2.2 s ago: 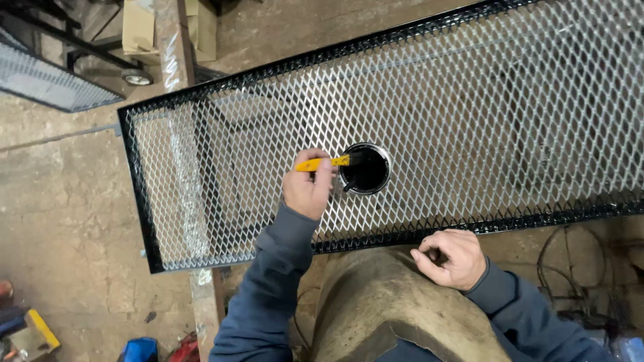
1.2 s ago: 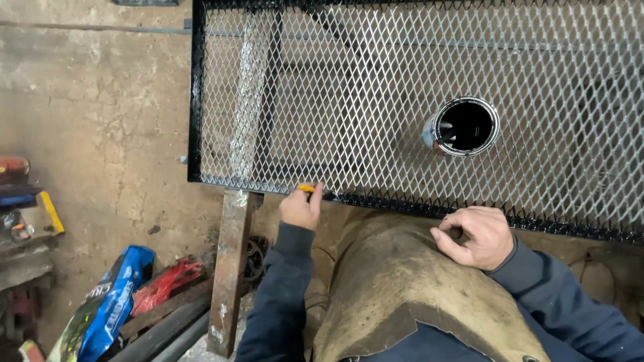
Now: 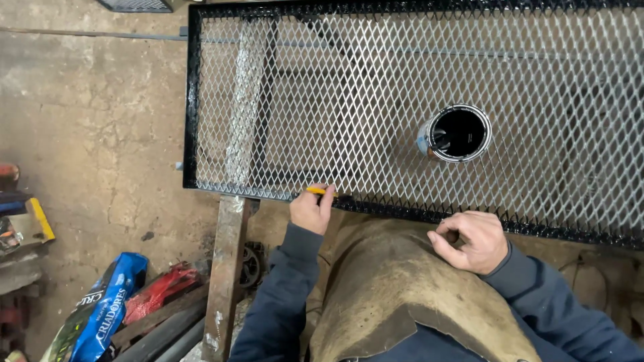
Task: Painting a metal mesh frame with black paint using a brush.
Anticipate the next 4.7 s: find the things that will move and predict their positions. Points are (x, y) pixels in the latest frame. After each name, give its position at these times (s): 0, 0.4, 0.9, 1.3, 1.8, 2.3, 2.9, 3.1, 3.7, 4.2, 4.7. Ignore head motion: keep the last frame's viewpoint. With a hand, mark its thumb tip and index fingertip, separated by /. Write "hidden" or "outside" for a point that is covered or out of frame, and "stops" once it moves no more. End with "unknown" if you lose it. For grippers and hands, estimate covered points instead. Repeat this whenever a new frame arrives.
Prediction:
yellow-handled paintbrush: (323, 192) (304, 189) (303, 190) (294, 191) (293, 194) (298, 198) (304, 203) (303, 207) (313, 205) (320, 206) (352, 227)
left hand: (332, 187)/(325, 186) (313, 187)/(302, 196) (312, 190)/(301, 195) (301, 187)/(296, 188) (300, 188)/(296, 189) (302, 192)/(298, 192) (308, 197)/(306, 196) (308, 200)/(308, 201) (319, 199)/(318, 198) (325, 201)/(320, 201) (356, 222)/(349, 220)

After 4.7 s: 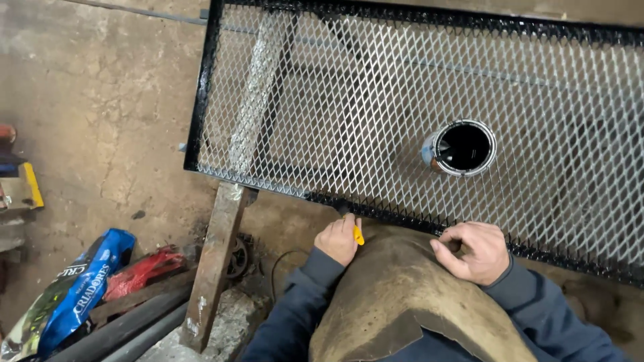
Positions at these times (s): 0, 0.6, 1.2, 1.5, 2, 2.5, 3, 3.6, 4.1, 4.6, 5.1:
yellow-handled paintbrush: (353, 225) (350, 224) (330, 217) (342, 219) (357, 224) (351, 225) (315, 206) (307, 201) (331, 240) (353, 232) (354, 229)
left hand: (358, 221)/(351, 218) (354, 216)/(346, 212) (334, 211)/(327, 207) (350, 216)/(345, 209) (357, 219)/(352, 213) (356, 221)/(352, 214) (322, 205)/(317, 203) (314, 200)/(305, 204) (335, 236)/(333, 221) (361, 239)/(358, 229) (357, 230)/(353, 222)

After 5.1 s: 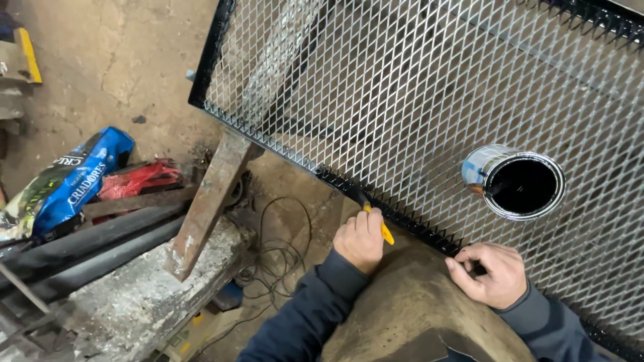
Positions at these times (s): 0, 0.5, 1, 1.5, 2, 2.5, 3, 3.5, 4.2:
yellow-handled paintbrush: (371, 214) (357, 201) (335, 190) (313, 180) (315, 163) (314, 157) (315, 158) (330, 193) (342, 207)
left hand: (375, 216)/(372, 207) (360, 210)/(360, 196) (340, 199)/(337, 183) (317, 177)/(313, 170) (324, 162)/(316, 161) (322, 158)/(312, 158) (322, 159)/(313, 156) (337, 195)/(339, 184) (343, 206)/(347, 199)

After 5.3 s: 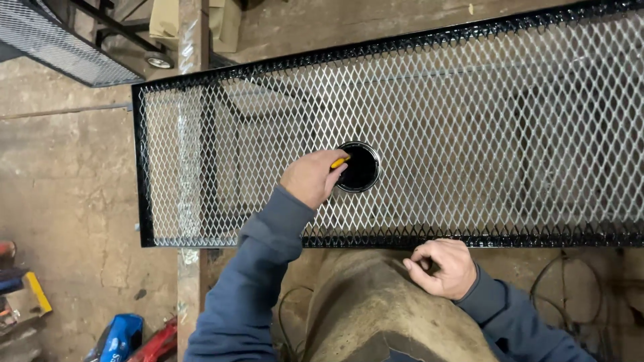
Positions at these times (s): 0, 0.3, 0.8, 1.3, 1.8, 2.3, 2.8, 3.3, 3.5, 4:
yellow-handled paintbrush: (342, 161) (345, 157) (347, 156) (322, 177) (236, 235) (256, 240) (259, 236) (251, 235) (254, 241) (256, 240)
left hand: (344, 168)/(344, 154) (348, 163)/(347, 152) (348, 162)/(347, 150) (295, 172)/(307, 176) (218, 238)/(226, 236) (259, 236)/(255, 234) (262, 232)/(257, 230) (255, 232)/(250, 233) (258, 237)/(253, 236) (259, 236)/(256, 236)
right hand: (408, 259)/(418, 259) (408, 254)/(417, 255) (407, 253)/(417, 254) (401, 261)/(411, 259) (357, 267)/(366, 266) (342, 273)/(350, 271) (340, 270)/(348, 269) (341, 269)/(349, 268) (342, 269)/(351, 268) (345, 270)/(354, 268)

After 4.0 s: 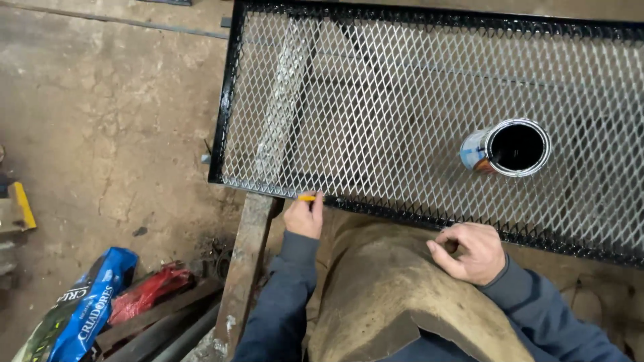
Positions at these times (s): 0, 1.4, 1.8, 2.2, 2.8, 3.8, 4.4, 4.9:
yellow-handled paintbrush: (314, 198) (348, 239) (353, 230) (343, 223) (332, 222) (317, 217) (352, 230) (346, 231)
left hand: (319, 194)/(314, 194) (352, 246)/(348, 232) (360, 237)/(354, 225) (347, 233)/(340, 217) (338, 232)/(331, 216) (321, 218)/(317, 210) (353, 231)/(349, 220) (344, 237)/(341, 220)

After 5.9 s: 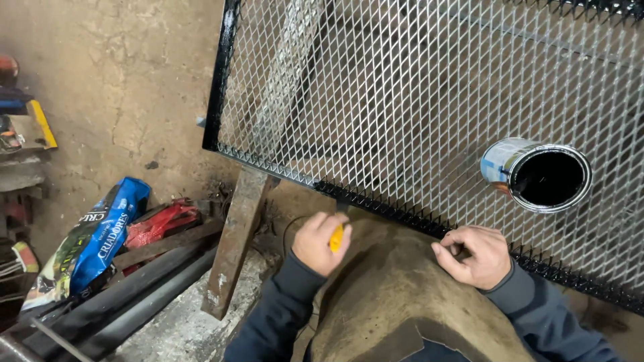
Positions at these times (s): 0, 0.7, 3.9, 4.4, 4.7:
yellow-handled paintbrush: (338, 231) (304, 189) (519, 118) (455, 128) (385, 140)
left hand: (345, 228)/(343, 220) (311, 189)/(309, 188) (512, 121)/(510, 108) (414, 112)/(429, 120) (344, 130)/(364, 137)

